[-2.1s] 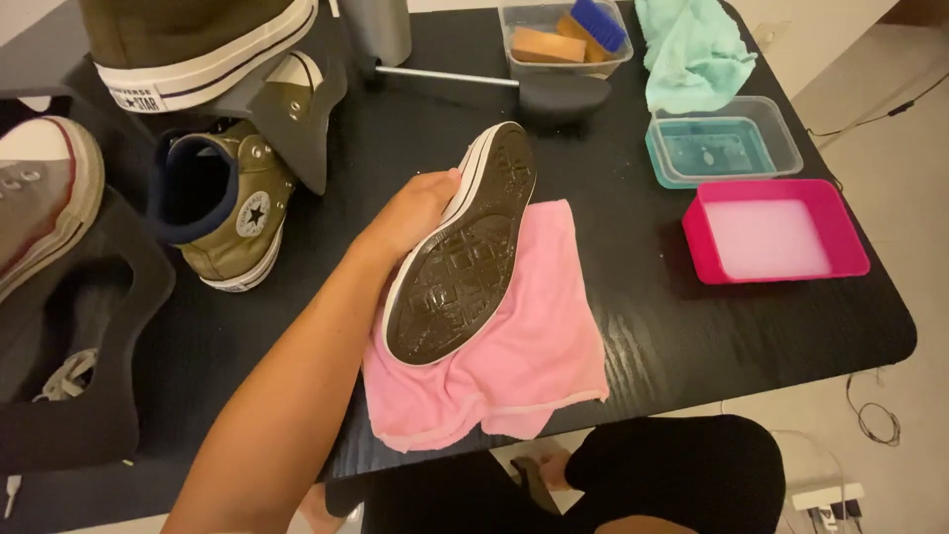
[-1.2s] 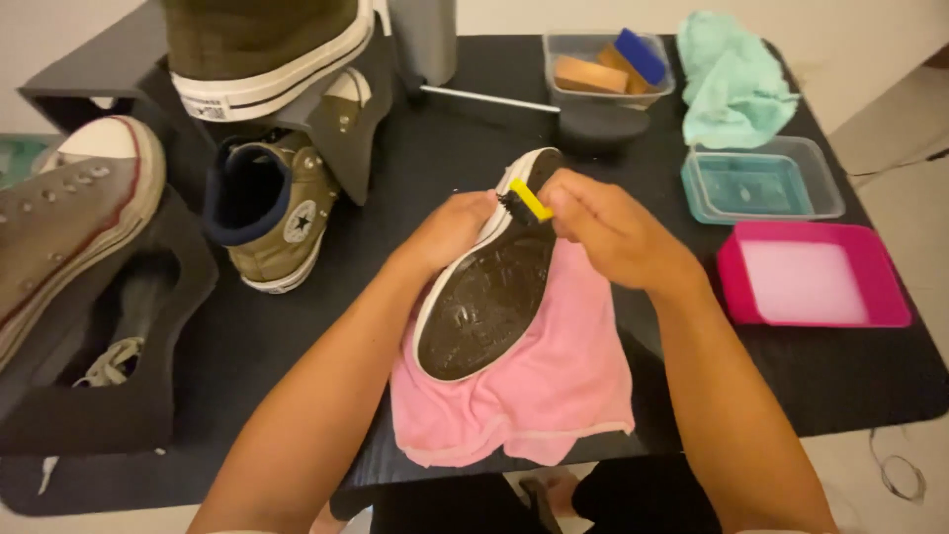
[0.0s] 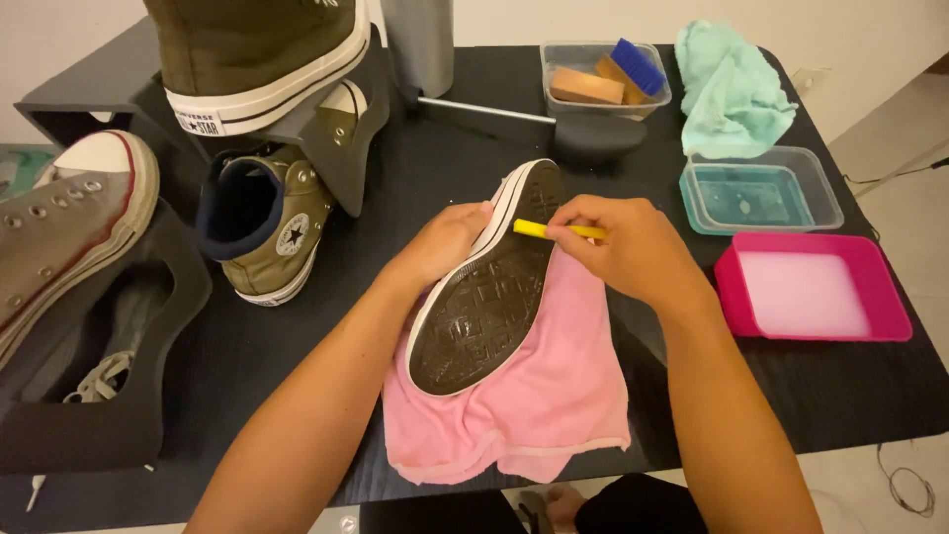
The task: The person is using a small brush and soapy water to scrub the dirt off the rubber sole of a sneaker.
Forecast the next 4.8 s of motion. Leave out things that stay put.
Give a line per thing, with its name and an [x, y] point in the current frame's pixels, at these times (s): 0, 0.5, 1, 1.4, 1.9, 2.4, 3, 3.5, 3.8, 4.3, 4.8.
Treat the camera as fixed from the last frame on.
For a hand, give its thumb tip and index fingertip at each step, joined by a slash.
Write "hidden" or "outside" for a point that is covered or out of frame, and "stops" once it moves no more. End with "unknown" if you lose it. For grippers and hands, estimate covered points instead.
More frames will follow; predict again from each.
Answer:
small yellow brush: [564, 233] [587, 200] [591, 181] [591, 182] [593, 188] [576, 232] [585, 247] [564, 269] [562, 237] [555, 253] [567, 271]
right hand: [563, 235]/[554, 227] [579, 209]/[569, 198] [589, 189]/[577, 180] [596, 185]/[582, 176] [596, 196]/[589, 185] [582, 231]/[576, 222] [580, 256]/[575, 246] [563, 277]/[550, 267] [565, 247]/[545, 241] [557, 262]/[541, 252] [560, 276]/[550, 269]

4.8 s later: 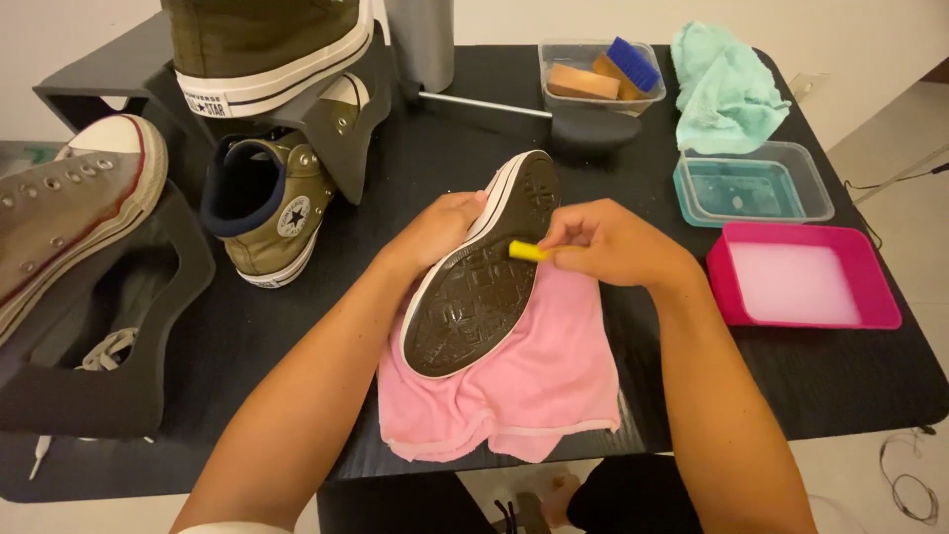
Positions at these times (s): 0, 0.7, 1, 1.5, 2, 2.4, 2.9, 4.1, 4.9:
sneaker with dark brown sole: [480, 267] [479, 259] [480, 178] [491, 207] [499, 214] [496, 209] [486, 204] [492, 195] [498, 199]
small yellow brush: [558, 255] [575, 199] [565, 178] [542, 209] [560, 215] [546, 218] [510, 188] [512, 194] [448, 285]
left hand: [489, 194]/[504, 216] [485, 186]/[500, 201] [432, 138]/[469, 137] [405, 148]/[496, 158] [459, 167]/[493, 182] [450, 161]/[490, 176] [439, 158]/[478, 167] [446, 148]/[495, 161] [450, 149]/[506, 163]
right hand: [551, 260]/[542, 253] [573, 205]/[567, 196] [563, 181]/[551, 168] [544, 215]/[526, 204] [564, 226]/[548, 219] [542, 230]/[527, 222] [509, 205]/[504, 197] [520, 209]/[516, 213] unknown

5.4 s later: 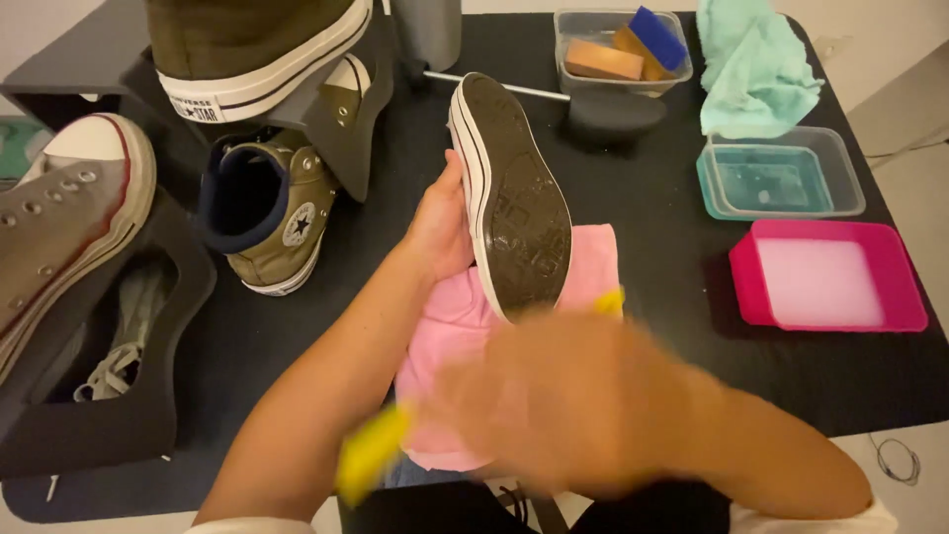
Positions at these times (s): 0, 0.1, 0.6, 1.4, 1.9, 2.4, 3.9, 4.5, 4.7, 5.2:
sneaker with dark brown sole: [512, 200] [507, 171] [511, 200] stops
small yellow brush: [423, 411] [500, 242] [753, 149] [763, 164] [755, 175] [762, 176] [710, 137] [551, 256] [551, 225] [546, 226]
right hand: [491, 415]/[467, 424] [525, 273]/[514, 261] [741, 167]/[762, 145] [772, 186]/[762, 181] [771, 197]/[753, 189] [776, 192]/[767, 182] [727, 161]/[715, 145] [552, 255]/[540, 257] [553, 225]/[540, 222] [548, 235]/[530, 235]

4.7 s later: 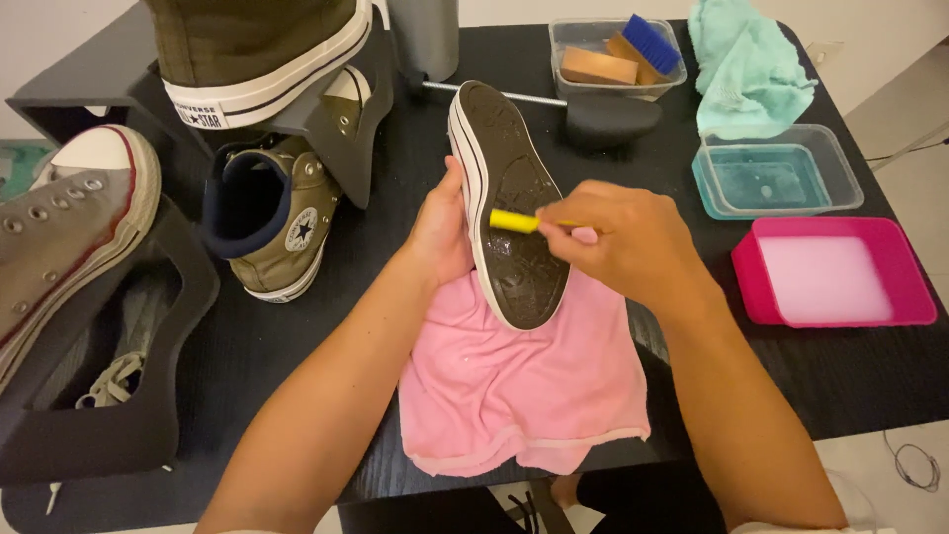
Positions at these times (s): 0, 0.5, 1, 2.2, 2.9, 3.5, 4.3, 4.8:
small yellow brush: [549, 225] [544, 226] [556, 279] [564, 307] [594, 296] [566, 288] [532, 228] [550, 249]
left hand: [465, 148]/[514, 157] [450, 147]/[513, 161] [445, 148]/[513, 166] [450, 148]/[514, 164] [449, 147]/[517, 169] [448, 144]/[516, 171] stops
right hand: [551, 225]/[538, 223] [547, 235]/[528, 236] [559, 284]/[547, 287] [570, 314]/[575, 315] [607, 309]/[595, 306] [569, 300]/[560, 301] [527, 239]/[527, 240] [550, 248]/[543, 251]

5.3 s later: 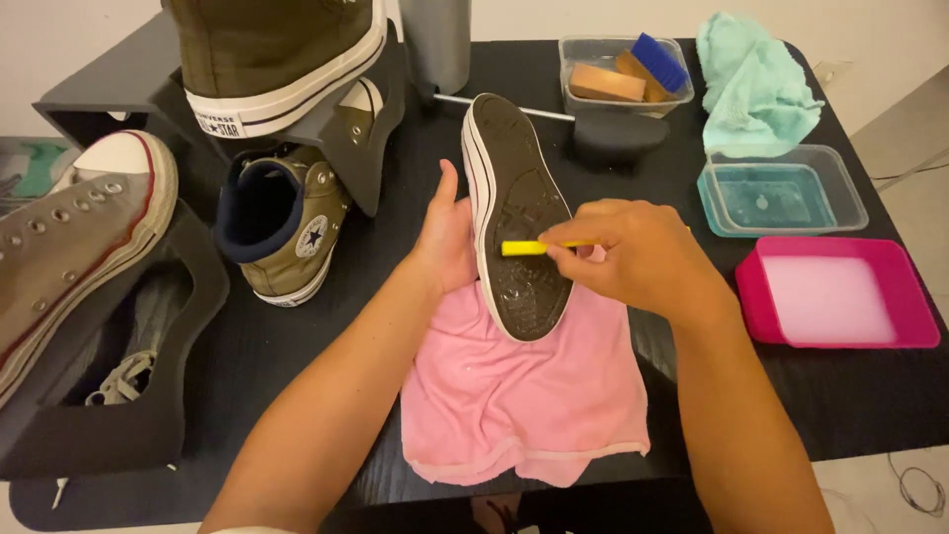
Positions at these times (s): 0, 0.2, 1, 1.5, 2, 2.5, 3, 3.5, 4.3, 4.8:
sneaker with dark brown sole: [517, 217] [524, 216] [521, 215] [522, 211] [523, 214] [522, 215] [514, 248] [522, 264] stops
small yellow brush: [556, 245] [580, 208] [572, 296] [592, 301] [594, 291] [601, 242] [603, 238] [587, 237] [605, 218] [609, 194]
left hand: [447, 154]/[533, 183] [452, 152]/[532, 183] [453, 152]/[529, 185] [454, 150]/[532, 182] [452, 153]/[530, 183] [455, 156]/[531, 185] [465, 162]/[536, 193] [524, 210]/[530, 209] stops
right hand: [560, 245]/[541, 241] [574, 214]/[560, 204] [571, 308]/[571, 308] [596, 319]/[596, 313] [596, 308]/[585, 302] [604, 264]/[592, 256] [601, 248]/[585, 239] [586, 249]/[571, 236] [599, 226]/[591, 213] [602, 204]/[596, 192]

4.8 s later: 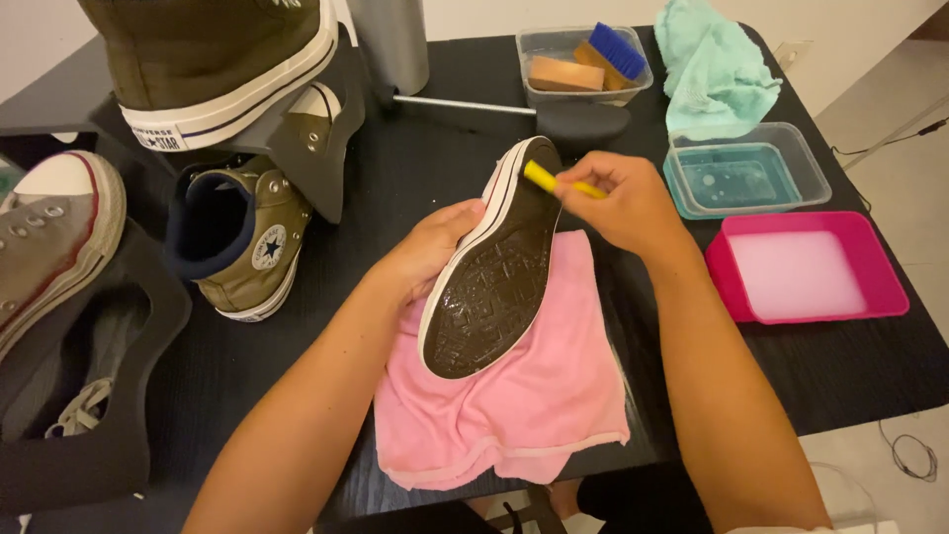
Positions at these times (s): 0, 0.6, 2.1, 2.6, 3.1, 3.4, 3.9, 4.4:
small yellow brush: [571, 185] [575, 165] [584, 184] [581, 197] [577, 163] [583, 163] [577, 190] [582, 184]
right hand: [565, 197]/[558, 185] [573, 166]/[563, 157] [584, 190]/[582, 183] [590, 205]/[589, 199] [588, 168]/[579, 159] [589, 168]/[583, 159] [579, 194]/[572, 181] [580, 189]/[573, 175]

